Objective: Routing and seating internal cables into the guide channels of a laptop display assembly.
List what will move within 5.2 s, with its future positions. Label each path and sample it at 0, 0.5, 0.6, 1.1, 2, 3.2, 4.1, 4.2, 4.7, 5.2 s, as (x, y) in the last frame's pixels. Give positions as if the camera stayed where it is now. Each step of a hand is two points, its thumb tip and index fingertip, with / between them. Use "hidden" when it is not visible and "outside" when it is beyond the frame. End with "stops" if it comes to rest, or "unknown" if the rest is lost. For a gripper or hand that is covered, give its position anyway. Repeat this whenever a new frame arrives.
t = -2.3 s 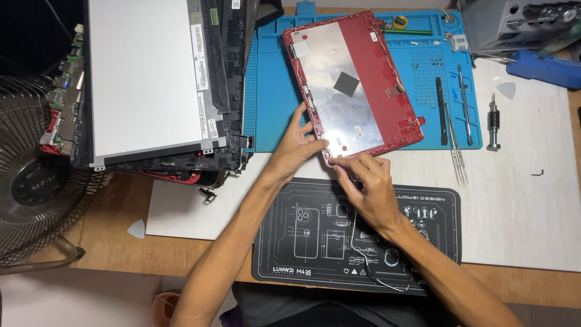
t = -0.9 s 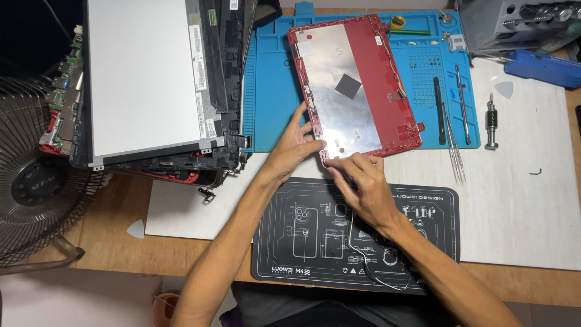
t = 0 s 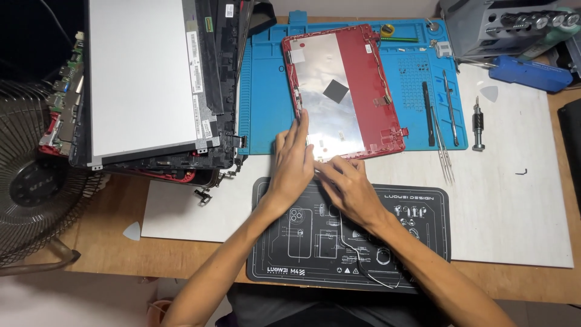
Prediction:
thin black and white antenna wires: (342, 238) (343, 239) (343, 239) (343, 238) (374, 186) (395, 187) (397, 181) stops
left hand: (311, 148)/(306, 111) (305, 165)/(318, 143) (306, 166)/(320, 149) (308, 168)/(317, 153) (307, 168)/(317, 151) (308, 167)/(318, 149) (289, 159)/(305, 141) (290, 161)/(307, 148) (295, 164)/(311, 161) (308, 167)/(311, 162)
right hand: (323, 179)/(313, 167) (322, 181)/(310, 167) (324, 182)/(312, 169) (322, 180)/(313, 169) (353, 186)/(343, 169) (324, 171)/(321, 162) (326, 162)/(325, 160) stops

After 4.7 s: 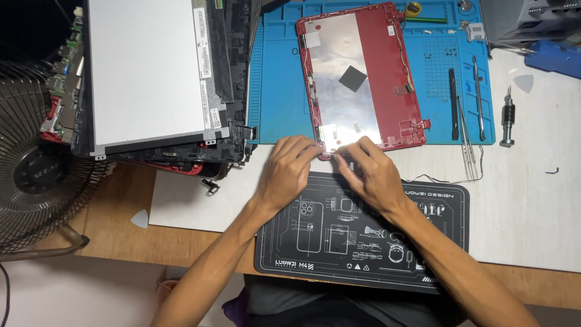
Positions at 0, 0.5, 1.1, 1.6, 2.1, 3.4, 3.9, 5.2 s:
left hand: (306, 155)/(323, 153) (320, 159)/(324, 154) (325, 156)/(324, 154) (323, 155)/(323, 154) (319, 157)/(323, 154) (323, 157)/(321, 148) (323, 157)/(320, 148) (320, 151)/(318, 151)

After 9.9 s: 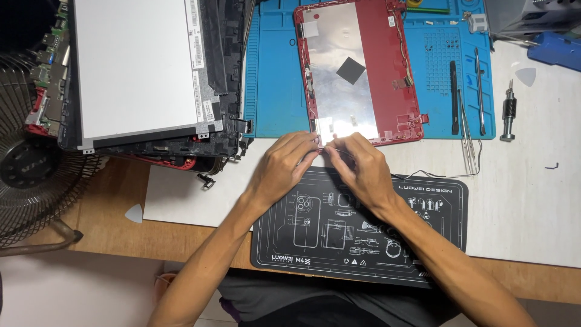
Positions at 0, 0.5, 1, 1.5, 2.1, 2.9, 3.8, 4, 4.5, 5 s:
left hand: (318, 154)/(320, 148) (318, 151)/(320, 147) (320, 149)/(320, 146) (319, 150)/(320, 146) (317, 153)/(321, 149) (311, 151)/(318, 145) (306, 153)/(322, 154) (306, 154)/(322, 152) (305, 154)/(322, 152) (299, 151)/(320, 147)

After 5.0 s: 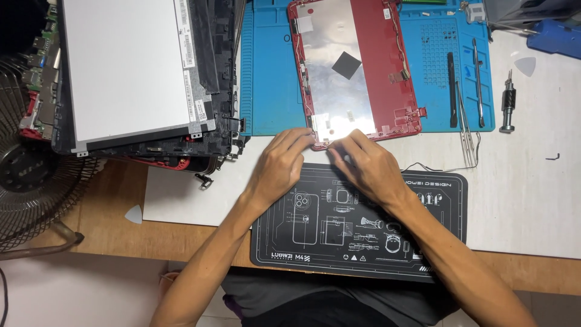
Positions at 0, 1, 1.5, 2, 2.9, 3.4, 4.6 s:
thin black and white antenna wires: (412, 164) (412, 159) (413, 157) (415, 149) (433, 157) stops
left hand: (296, 147)/(317, 142) (301, 153)/(327, 149) (301, 155)/(326, 150) (306, 155)/(326, 148) (338, 147)/(335, 139) (338, 147)/(336, 143) (338, 149)/(334, 146)
right hand: (333, 152)/(335, 149) (341, 140)/(343, 138) (345, 144)/(345, 142) (353, 139)/(342, 141) (364, 150)/(361, 148) (361, 154)/(358, 152) (361, 140)/(361, 138)

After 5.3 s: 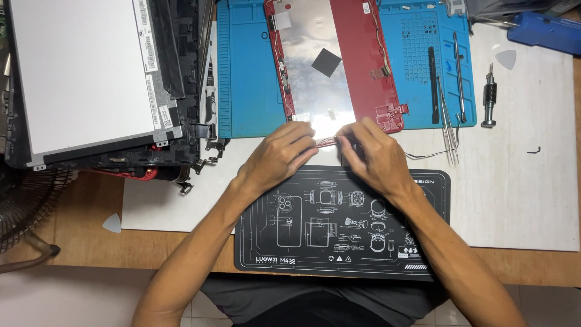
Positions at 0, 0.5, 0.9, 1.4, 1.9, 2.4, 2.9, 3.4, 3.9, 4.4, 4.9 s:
thin black and white antenna wires: (409, 155) (406, 155) (407, 150) (410, 150) (409, 151) (410, 150) (415, 152) (420, 152) (421, 148) (422, 148) (418, 143)
left hand: (318, 149)/(313, 149) (316, 151)/(316, 150) (316, 151)/(314, 149) (316, 151)/(313, 150) (321, 148)/(318, 146) (320, 149)/(321, 144) (321, 149)/(323, 142) (319, 153)/(327, 143) (321, 153)/(330, 142) (324, 153)/(334, 141) (317, 146)/(321, 139)
right hand: (341, 140)/(342, 137) (330, 138)/(329, 134) (337, 139)/(322, 137) (329, 144)/(326, 145) (342, 144)/(336, 142) (337, 140)/(340, 137) (345, 147)/(346, 144) (348, 144)/(351, 140) (351, 136)/(355, 135) (354, 133)/(357, 135) (358, 138)/(350, 141)

